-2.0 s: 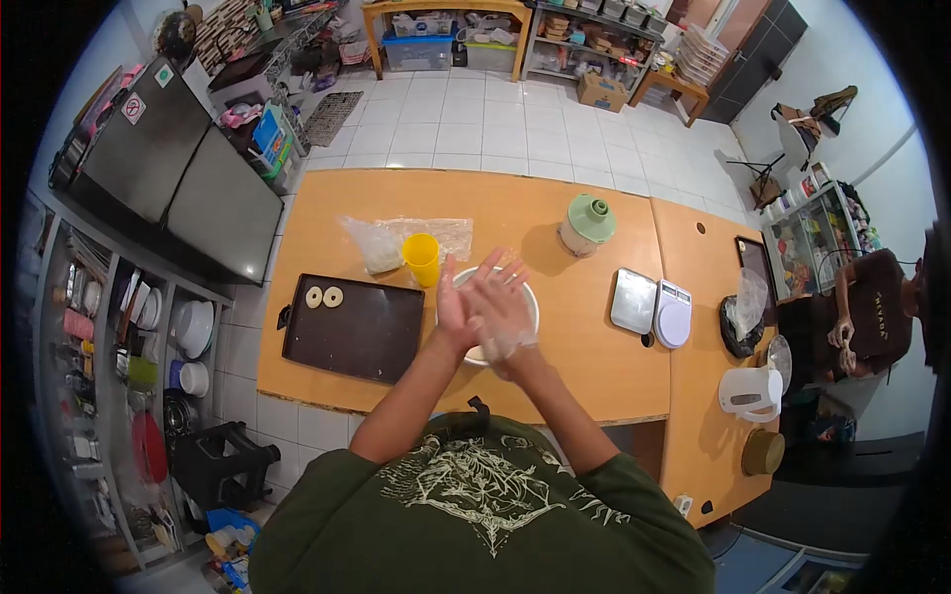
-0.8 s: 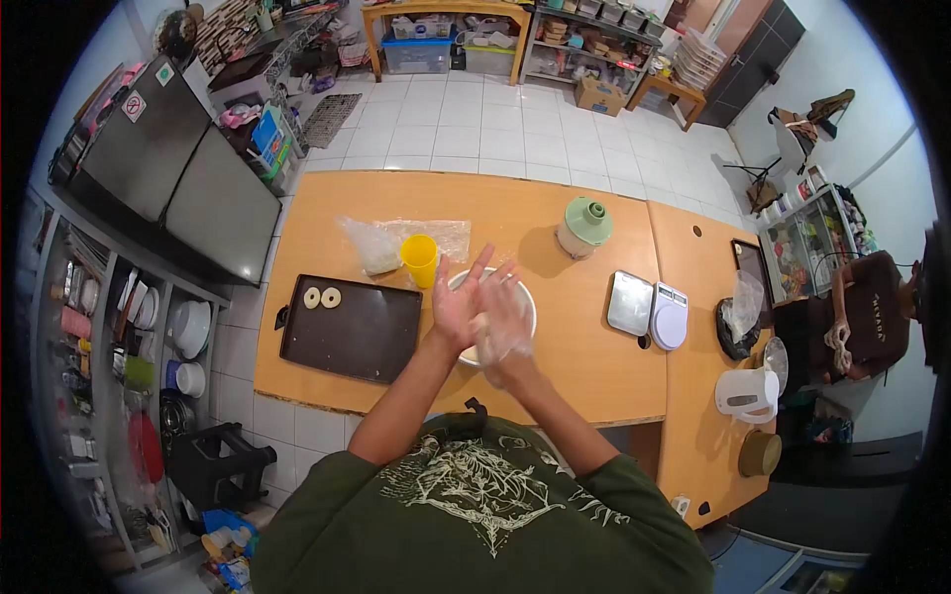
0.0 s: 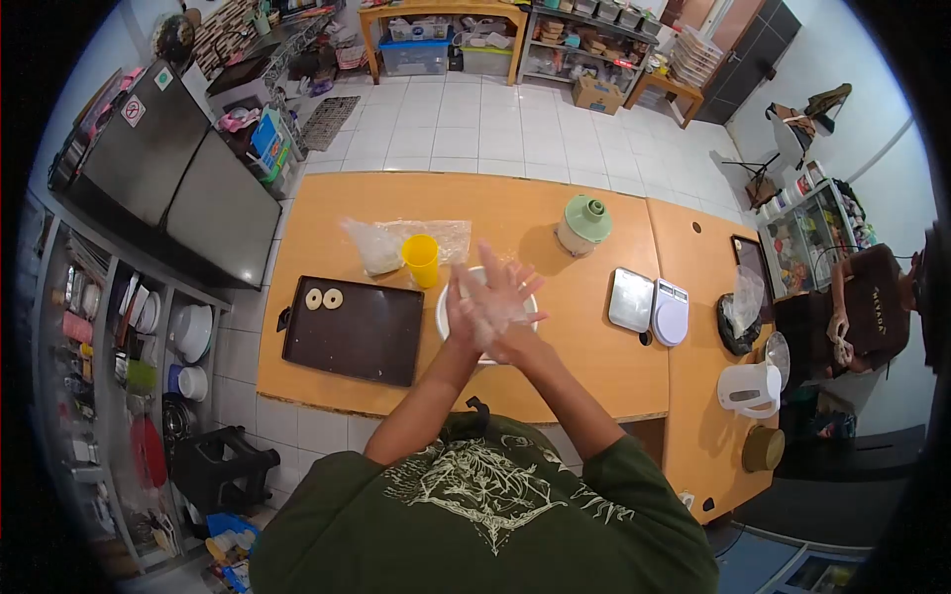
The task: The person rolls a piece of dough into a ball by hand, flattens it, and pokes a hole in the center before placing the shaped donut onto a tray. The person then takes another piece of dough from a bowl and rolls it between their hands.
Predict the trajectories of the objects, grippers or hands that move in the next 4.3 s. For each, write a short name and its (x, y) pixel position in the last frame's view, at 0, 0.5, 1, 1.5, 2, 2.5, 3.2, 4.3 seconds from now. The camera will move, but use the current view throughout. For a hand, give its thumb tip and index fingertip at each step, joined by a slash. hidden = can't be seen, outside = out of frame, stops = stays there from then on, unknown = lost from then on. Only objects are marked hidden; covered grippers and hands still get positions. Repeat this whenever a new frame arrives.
left hand: (453, 264)/(518, 256) (449, 258)/(498, 251) (447, 267)/(513, 258) (465, 285)/(508, 266) (450, 264)/(514, 249) (447, 265)/(500, 255) (421, 293)/(460, 258) (466, 266)/(523, 258)
right hand: (458, 302)/(466, 262) (486, 298)/(497, 258) (502, 268)/(511, 231) (472, 283)/(481, 247) (480, 285)/(485, 246) (486, 287)/(494, 263) (447, 313)/(452, 270) (472, 288)/(481, 253)

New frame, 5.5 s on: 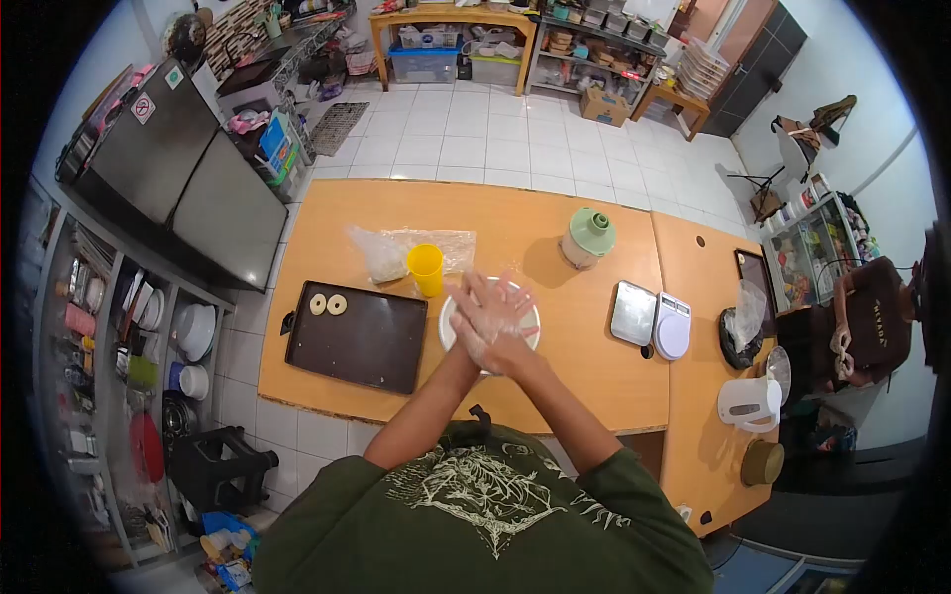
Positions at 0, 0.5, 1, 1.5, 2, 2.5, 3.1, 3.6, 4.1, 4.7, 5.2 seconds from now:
left hand: (464, 282)/(510, 270) (433, 312)/(460, 272) (451, 275)/(501, 264) (459, 283)/(515, 269) (447, 273)/(497, 263) (432, 276)/(494, 261) (467, 289)/(504, 269) (461, 285)/(524, 274) (436, 280)/(486, 267) (457, 290)/(508, 275) (438, 283)/(486, 268)
right hand: (478, 300)/(494, 274) (453, 329)/(452, 278) (493, 293)/(501, 262) (466, 296)/(472, 257) (464, 317)/(468, 284) (463, 314)/(466, 274) (482, 291)/(487, 257) (461, 317)/(461, 278) (470, 332)/(479, 291) (466, 309)/(471, 272) (467, 325)/(471, 294)

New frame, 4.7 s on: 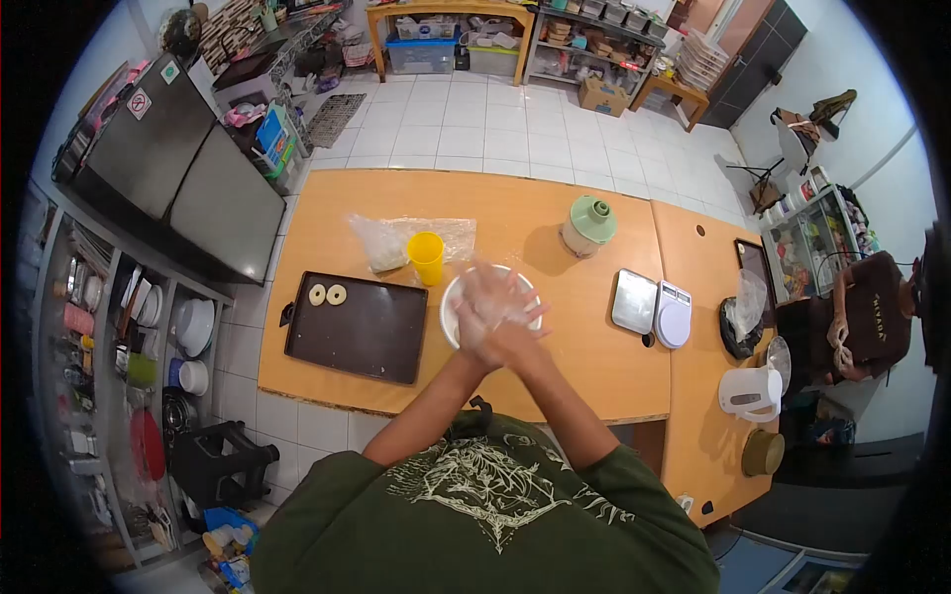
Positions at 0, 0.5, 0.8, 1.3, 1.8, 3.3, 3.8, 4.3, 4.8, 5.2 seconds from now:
small round piece of pale dough: hidden hidden hidden (492, 314) hidden hidden (502, 313) (492, 310) (482, 306) (474, 304)
left hand: (459, 275)/(511, 261) (439, 269)/(488, 254) (448, 286)/(509, 266) (451, 269)/(511, 259) (465, 280)/(517, 266) (445, 334)/(444, 275) (462, 265)/(530, 261) (466, 276)/(518, 270) (468, 275)/(528, 271) (431, 252)/(494, 234)
right hand: (469, 295)/(473, 258) (469, 312)/(473, 280) (463, 301)/(472, 264) (499, 265)/(498, 233) (486, 284)/(491, 245) (452, 328)/(446, 281) (532, 246)/(531, 210) (490, 282)/(499, 251) (464, 294)/(477, 258) (538, 269)/(525, 245)

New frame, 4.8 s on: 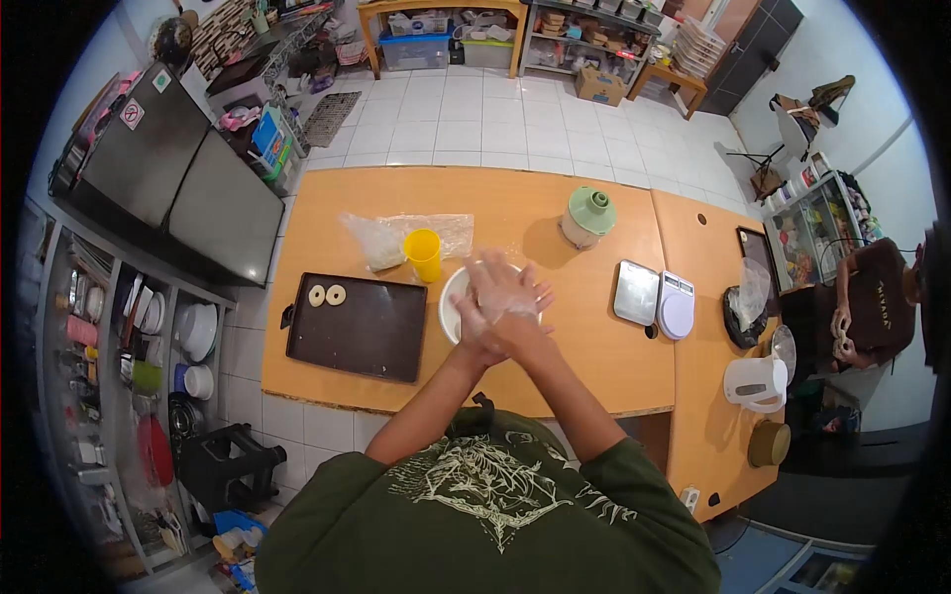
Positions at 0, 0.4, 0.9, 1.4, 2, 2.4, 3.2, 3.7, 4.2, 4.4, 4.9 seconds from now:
left hand: (464, 272)/(524, 266) (425, 251)/(488, 230) (535, 277)/(523, 216) unknown
right hand: (460, 292)/(472, 255) (534, 265)/(521, 239) (526, 265)/(471, 246) (532, 261)/(467, 245) (537, 262)/(479, 239) (543, 256)/(493, 221) (502, 264)/(489, 235) (478, 322)/(479, 247) (456, 334)/(454, 265) (466, 346)/(474, 288) (462, 367)/(476, 307)

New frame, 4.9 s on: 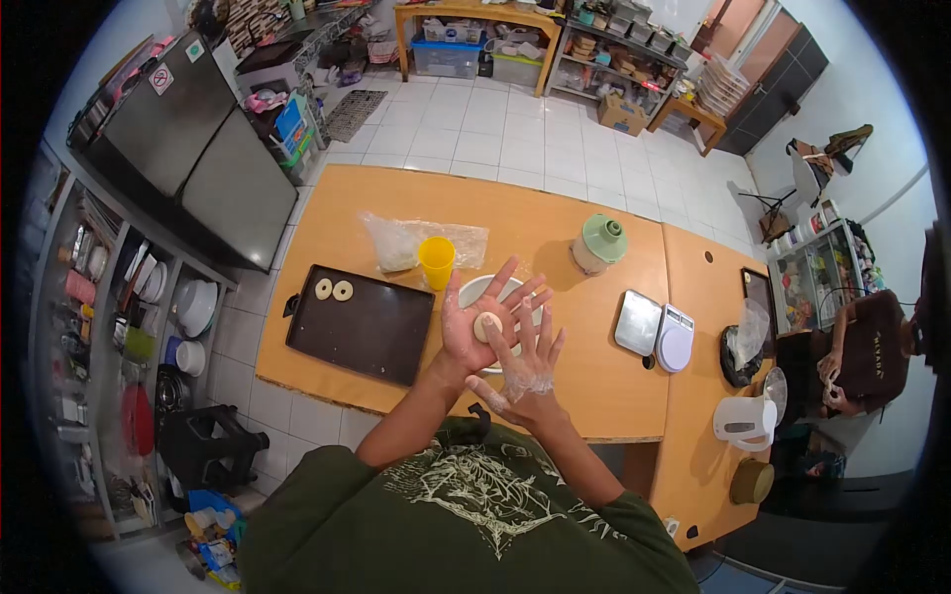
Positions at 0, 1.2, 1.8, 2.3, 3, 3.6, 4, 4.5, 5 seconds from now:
right hand: (468, 377)/(489, 320) (472, 368)/(495, 316) (478, 352)/(497, 305) (471, 358)/(482, 315) (482, 357)/(501, 309) (472, 360)/(485, 315) (472, 370)/(481, 323) (483, 360)/(499, 312) (480, 360)/(491, 316)

